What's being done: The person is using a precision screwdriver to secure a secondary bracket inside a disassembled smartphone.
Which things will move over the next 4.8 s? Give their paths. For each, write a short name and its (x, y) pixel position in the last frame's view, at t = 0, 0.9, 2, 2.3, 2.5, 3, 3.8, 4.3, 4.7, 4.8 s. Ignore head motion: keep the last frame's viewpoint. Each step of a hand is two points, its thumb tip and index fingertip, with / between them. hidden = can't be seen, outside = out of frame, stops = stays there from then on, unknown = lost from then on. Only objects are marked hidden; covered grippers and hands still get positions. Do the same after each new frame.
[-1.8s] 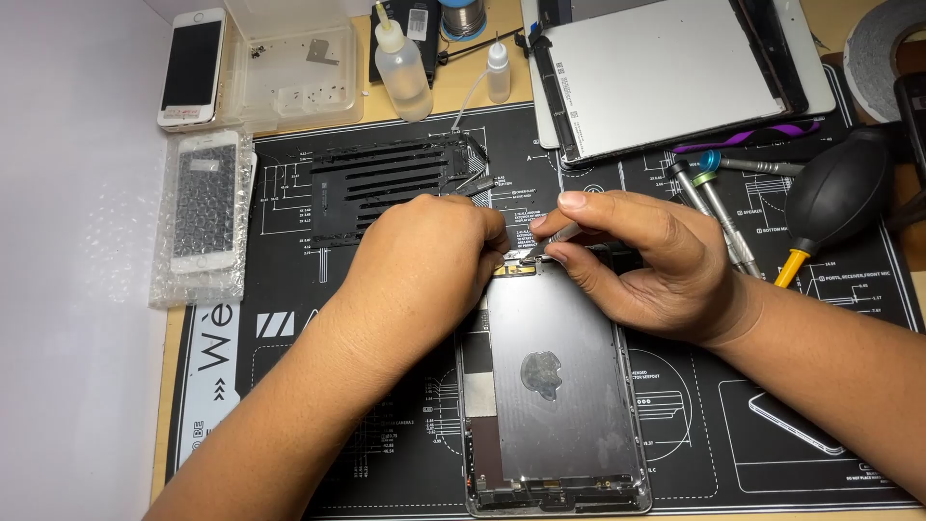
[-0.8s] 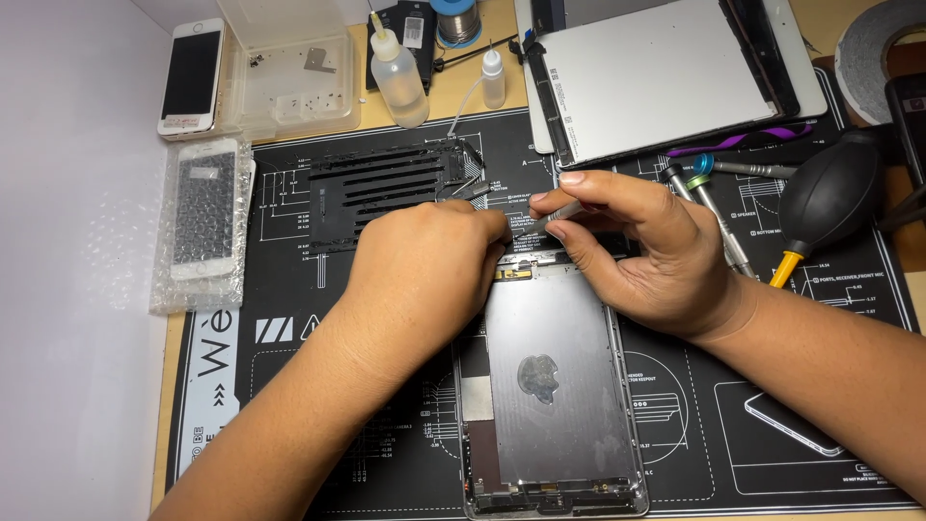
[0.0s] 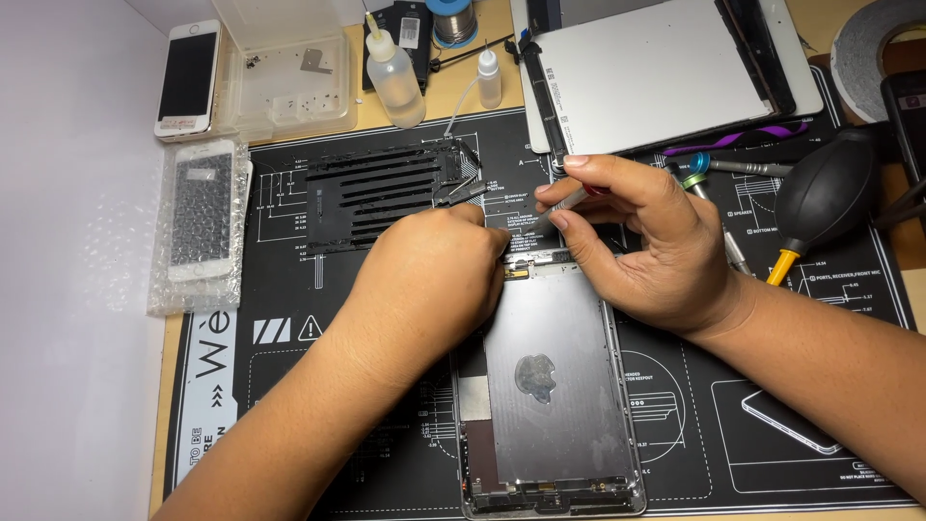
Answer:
silver precision screwdriver with red cap: (567, 203) (580, 201) (583, 200) (604, 195) (622, 182) (609, 245) (575, 271) (557, 301) (559, 290) (559, 291)
small thin metal bracket: (467, 192) (467, 192) (485, 182) (490, 179) (506, 196) (532, 229) (509, 250) (483, 271) stops
left hand: (495, 261)/(486, 260) (440, 195)/(433, 192) (433, 171)/(419, 188) (458, 189)/(459, 215) (476, 200)/(476, 226) (502, 237)/(508, 248) (495, 266)/(500, 244) (459, 277)/(470, 269) (458, 269)/(460, 264) (457, 271)/(459, 270)
right hand: (560, 216)/(577, 164) (567, 219)/(589, 165) (567, 217)/(592, 161) (586, 211)/(656, 133) (612, 192)/(612, 160) (550, 238)/(560, 202) (549, 256)/(529, 237) (532, 291)/(512, 265) (540, 265)/(519, 257) (540, 263)/(519, 256)

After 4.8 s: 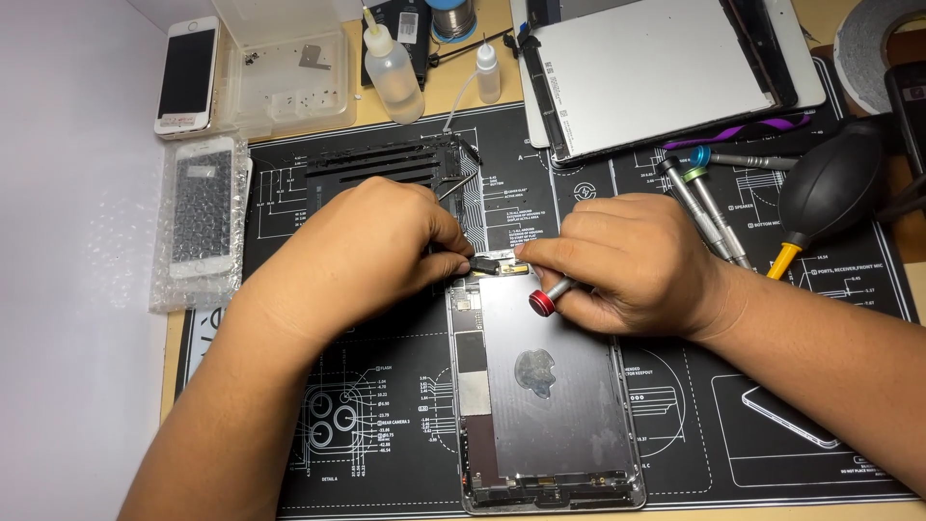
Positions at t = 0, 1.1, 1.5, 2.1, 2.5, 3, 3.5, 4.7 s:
silver precision screwdriver with red cap: (563, 287) (562, 286) (563, 286) (564, 286) (563, 303) (558, 306) (554, 313) (549, 310)
left hand: (459, 267)/(462, 266) (459, 267)/(459, 268) (466, 265)/(460, 268) (471, 260)/(467, 267) (473, 262)/(464, 268) (479, 268)/(465, 264) (480, 269)/(465, 259) (443, 263)/(444, 266)
right hand: (543, 259)/(522, 252) (541, 260)/(524, 252) (543, 259)/(523, 254) (544, 261)/(524, 253) (532, 285)/(525, 267) (521, 290)/(530, 272) (519, 293)/(515, 275) (516, 293)/(510, 274)

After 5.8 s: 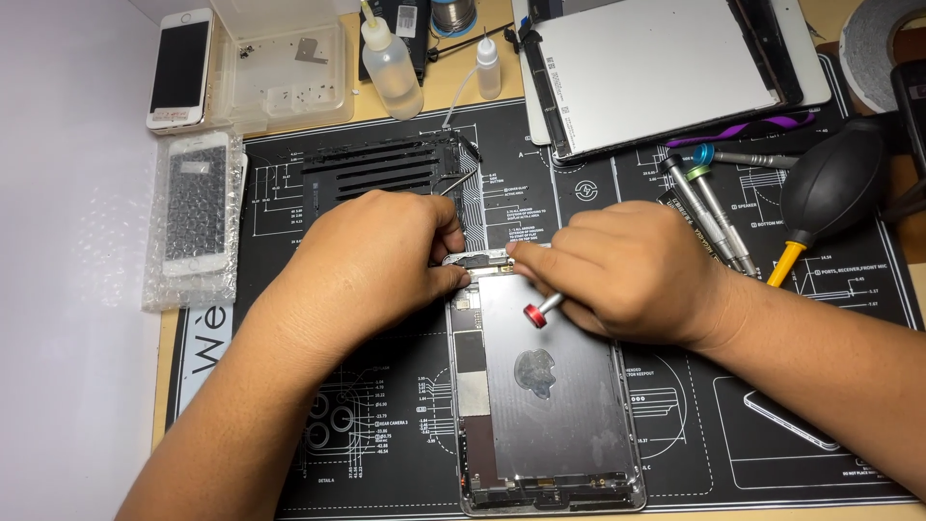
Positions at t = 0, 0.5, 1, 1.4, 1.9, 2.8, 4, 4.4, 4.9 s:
silver precision screwdriver with red cap: (556, 300) (558, 275) (552, 291) (548, 298) (542, 301) (544, 297) (567, 265) (552, 305) (551, 312)
left hand: (457, 280)/(450, 260) (458, 270)/(450, 264) (449, 278)/(452, 259) (440, 260)/(447, 265) (431, 247)/(450, 255) (437, 256)/(451, 258) (459, 279)/(462, 263) (466, 257)/(447, 268) (470, 257)/(447, 269)
right hand: (526, 266)/(519, 249) (530, 240)/(524, 230) (523, 266)/(519, 250) (523, 272)/(503, 250) (539, 273)/(505, 262) (522, 282)/(526, 267) (541, 229)/(536, 226) (521, 286)/(529, 273) (530, 299)/(526, 280)

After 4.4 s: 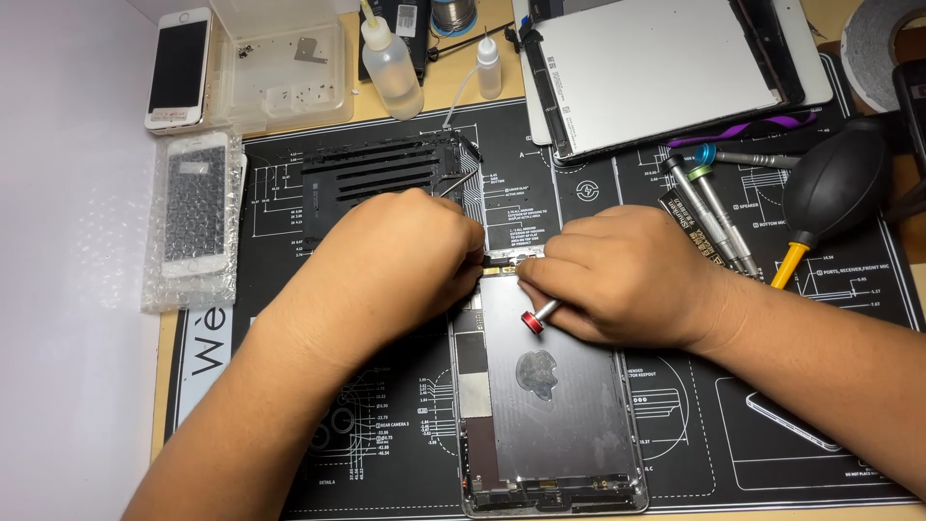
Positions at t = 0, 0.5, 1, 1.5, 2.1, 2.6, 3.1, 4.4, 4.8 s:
left hand: (466, 257)/(447, 268) (470, 257)/(447, 269) (465, 259)/(440, 272) (472, 259)/(448, 268) (466, 267)/(466, 256) (479, 269)/(466, 262) (449, 253)/(460, 253) (447, 254)/(462, 260) (465, 275)/(460, 273)

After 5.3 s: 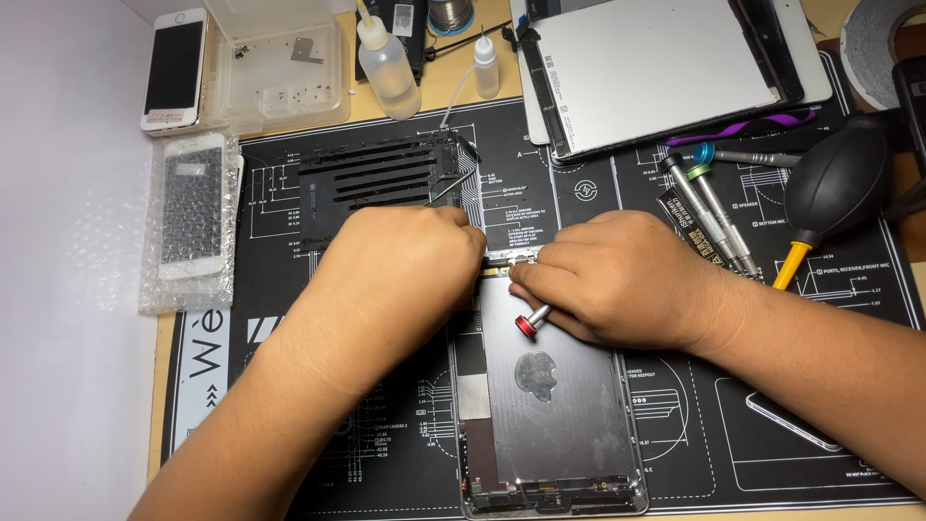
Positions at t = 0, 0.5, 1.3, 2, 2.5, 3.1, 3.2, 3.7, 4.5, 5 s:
left hand: (431, 264)/(442, 274) (461, 264)/(468, 275) (464, 253)/(469, 269) (472, 269)/(459, 271) (484, 265)/(484, 258) (484, 262)/(483, 254) (487, 259)/(485, 255) (453, 263)/(463, 260) (457, 265)/(457, 262) (455, 271)/(455, 259)
right hand: (516, 293)/(526, 277) (519, 298)/(545, 287) (528, 289)/(519, 271) (538, 279)/(513, 273) (535, 285)/(518, 276) (541, 291)/(513, 271) stops

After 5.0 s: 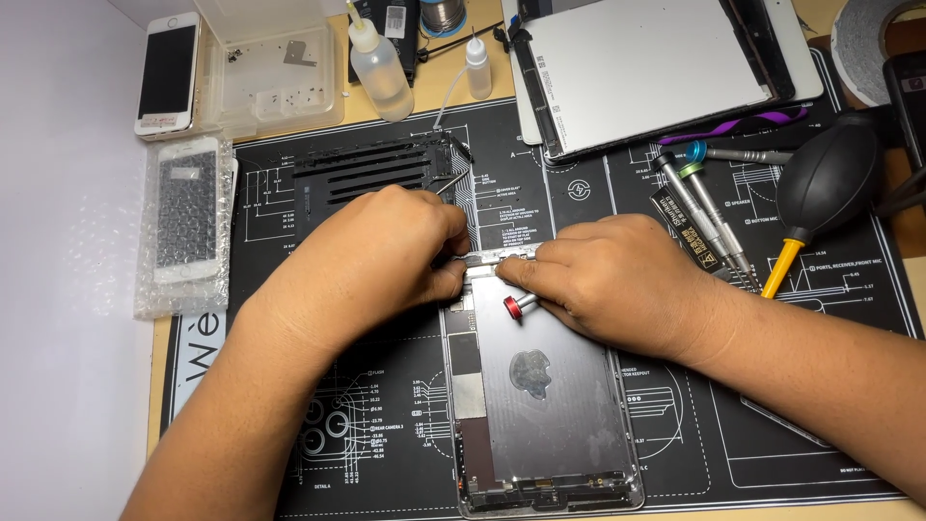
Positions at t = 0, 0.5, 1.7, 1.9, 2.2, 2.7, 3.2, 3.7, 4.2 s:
silver precision screwdriver with red cap: (532, 297) (534, 298) (532, 305) (531, 305) (531, 307) (531, 305) (536, 314) (640, 301) (592, 259)
left hand: (450, 273)/(450, 261) (445, 256)/(448, 270) (441, 266)/(433, 261) (444, 268)/(437, 261) (440, 263)/(437, 260) (449, 266)/(443, 266) (451, 263)/(440, 265) (469, 264)/(442, 262) (473, 265)/(463, 257)
right hand: (538, 286)/(505, 267) (538, 283)/(504, 267) (539, 284)/(501, 271) (544, 282)/(502, 271) (544, 282)/(502, 269) (542, 283)/(502, 270) (520, 285)/(507, 264) (625, 321)/(590, 275) (570, 258)/(590, 233)

